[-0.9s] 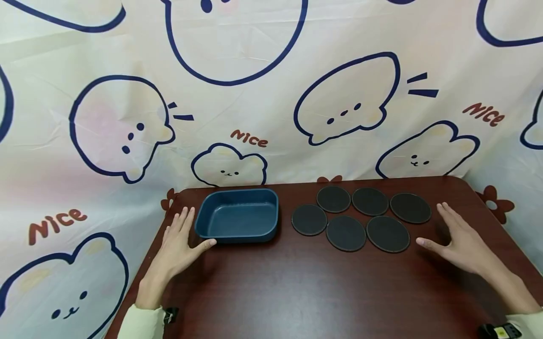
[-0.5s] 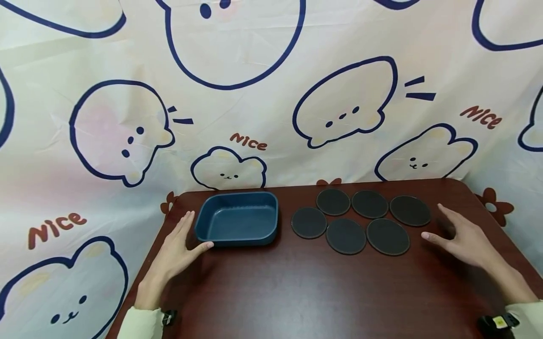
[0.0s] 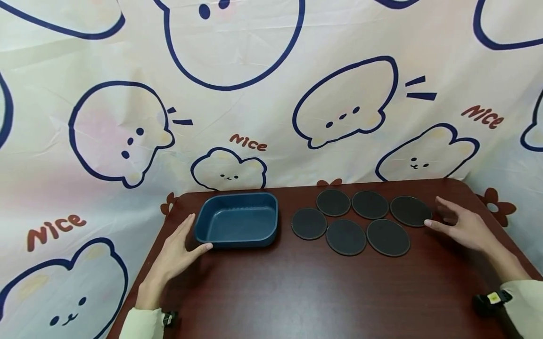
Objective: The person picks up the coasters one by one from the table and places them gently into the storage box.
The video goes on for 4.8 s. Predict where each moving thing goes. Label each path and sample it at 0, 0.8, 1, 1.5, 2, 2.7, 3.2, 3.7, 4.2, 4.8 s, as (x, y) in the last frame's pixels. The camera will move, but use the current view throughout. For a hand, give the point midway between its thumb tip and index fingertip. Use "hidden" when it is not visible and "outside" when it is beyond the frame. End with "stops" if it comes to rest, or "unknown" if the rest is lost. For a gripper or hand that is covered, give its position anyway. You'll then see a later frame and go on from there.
round black coaster: (411, 211) (411, 211) (411, 211) (412, 211) (414, 210) (419, 212) (409, 207) (396, 206) (382, 206) (359, 207)
right hand: (426, 208) (416, 200) (412, 201) (408, 207) (414, 204) (423, 202) (417, 202) (405, 202) (391, 201) (368, 201)

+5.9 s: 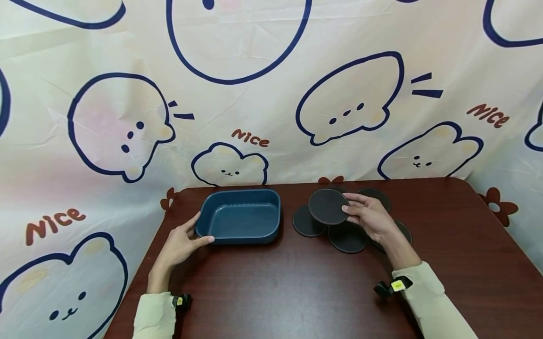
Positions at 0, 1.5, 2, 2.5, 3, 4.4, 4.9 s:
round black coaster: (328, 206) (292, 208) (279, 208) (267, 210) (263, 212) (262, 222) (254, 223)
right hand: (338, 200) (301, 201) (286, 200) (273, 202) (268, 201) (262, 205) (283, 203)

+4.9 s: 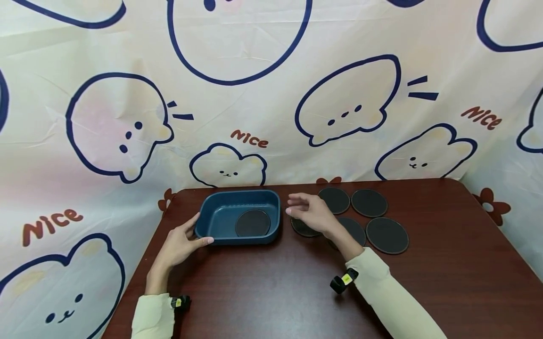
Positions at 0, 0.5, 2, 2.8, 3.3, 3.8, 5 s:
right hand: (282, 203) (307, 204) (373, 208) (384, 225) (383, 228) (389, 225) (394, 218)

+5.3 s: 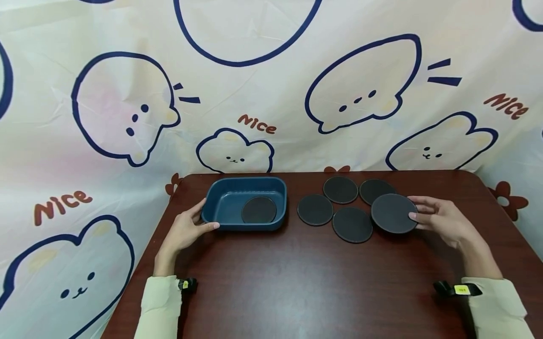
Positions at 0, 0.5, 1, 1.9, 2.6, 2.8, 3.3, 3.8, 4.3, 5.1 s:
round black coaster: (395, 214) (388, 207) (383, 202) (366, 199) (354, 198) (351, 198) (342, 198) (331, 200) (320, 199) (303, 198)
right hand: (403, 206) (396, 200) (389, 198) (374, 194) (363, 191) (360, 191) (351, 192) (339, 193) (329, 192) (311, 190)

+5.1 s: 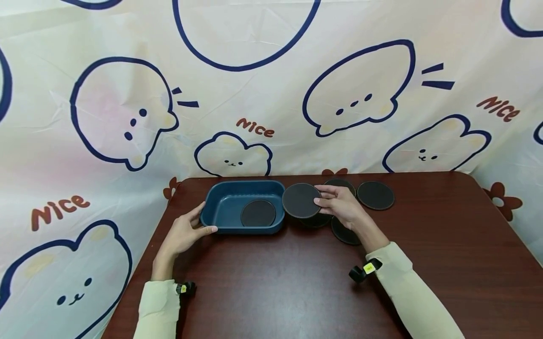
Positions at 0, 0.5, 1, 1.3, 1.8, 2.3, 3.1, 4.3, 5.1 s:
round black coaster: (302, 201) (289, 202) (278, 202) (273, 201) (267, 203) (264, 204) (260, 207) (263, 214) (263, 214)
right hand: (309, 193) (295, 195) (284, 193) (279, 192) (274, 194) (269, 194) (263, 198) (281, 191) (328, 190)

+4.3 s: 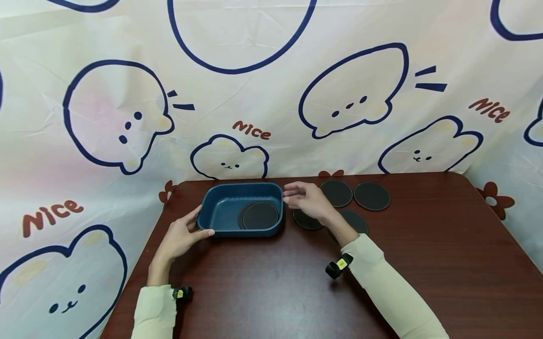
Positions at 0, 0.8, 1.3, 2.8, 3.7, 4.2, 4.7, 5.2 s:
right hand: (278, 193) (325, 191) (344, 190) (369, 186) (377, 189) (383, 190) stops

